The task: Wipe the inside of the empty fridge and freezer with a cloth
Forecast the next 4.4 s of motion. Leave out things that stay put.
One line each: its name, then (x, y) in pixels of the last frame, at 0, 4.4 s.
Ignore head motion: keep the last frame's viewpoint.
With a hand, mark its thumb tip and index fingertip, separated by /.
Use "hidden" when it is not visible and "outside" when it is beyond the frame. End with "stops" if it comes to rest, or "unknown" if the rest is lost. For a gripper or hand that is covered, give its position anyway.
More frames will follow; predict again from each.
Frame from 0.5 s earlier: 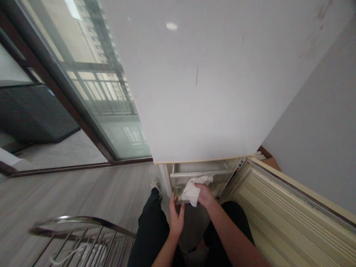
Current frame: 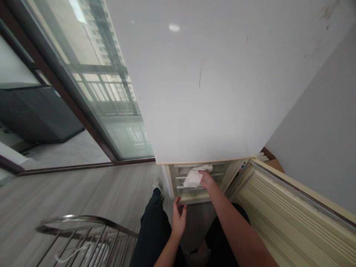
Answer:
left hand: (185, 205)/(179, 198) (197, 174)/(197, 175)

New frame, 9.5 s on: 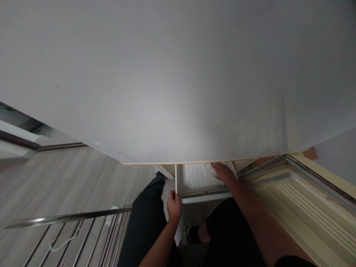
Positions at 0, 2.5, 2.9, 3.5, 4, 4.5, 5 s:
white cloth: (218, 174) (243, 172) (239, 186) (234, 186) (230, 180) (226, 182) (227, 176)
left hand: (177, 194)/(178, 193) (180, 190)/(179, 192) (176, 186)/(174, 187) (181, 195)/(176, 188) (185, 198)/(181, 192) (181, 201)/(180, 193) (182, 205)/(180, 194)
right hand: (215, 173)/(211, 164) (241, 177)/(234, 167) (241, 194)/(238, 185) (240, 192)/(243, 186) (238, 186)/(237, 180) (235, 187)/(236, 183) (228, 184)/(235, 181)

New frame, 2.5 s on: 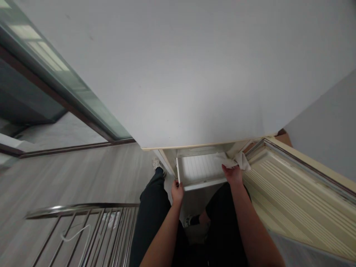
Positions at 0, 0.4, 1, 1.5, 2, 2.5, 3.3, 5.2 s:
white cloth: (235, 161) (232, 173) (228, 174) (224, 169) (221, 171) (221, 167) hidden (224, 165)
left hand: (181, 182)/(181, 183) (177, 179)/(175, 180) (182, 185)/(177, 180) (187, 187)/(182, 183) (183, 191)/(182, 184) (184, 194)/(182, 185) stops
right hand: (233, 164)/(227, 158) (234, 179)/(231, 173) (233, 178)/(235, 173) (232, 173)/(230, 169) (229, 174)/(230, 171) (223, 173)/(228, 170) unknown

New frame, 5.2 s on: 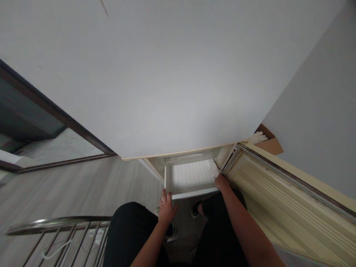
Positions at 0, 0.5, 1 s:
white cloth: (214, 171) (214, 175) (215, 179)

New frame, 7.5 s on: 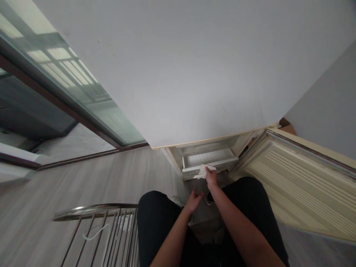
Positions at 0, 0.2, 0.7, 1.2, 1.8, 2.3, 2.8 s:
white cloth: (204, 172) (202, 161) (194, 168) (218, 193) (208, 183) (214, 184) (209, 183)
white plastic freezer drawer: (209, 161) (207, 155) (205, 153) stops
left hand: (205, 192)/(197, 186) (210, 194)/(208, 193) (195, 180)/(200, 181) (214, 182)/(218, 183) (205, 181)/(206, 183) (215, 183)/(214, 182) (208, 180)/(207, 181)
right hand: (206, 167)/(208, 170) (206, 162)/(208, 162) (202, 167)/(203, 167) (217, 193)/(215, 187) (208, 179)/(208, 178) (211, 177)/(212, 178) (212, 174)/(214, 175)

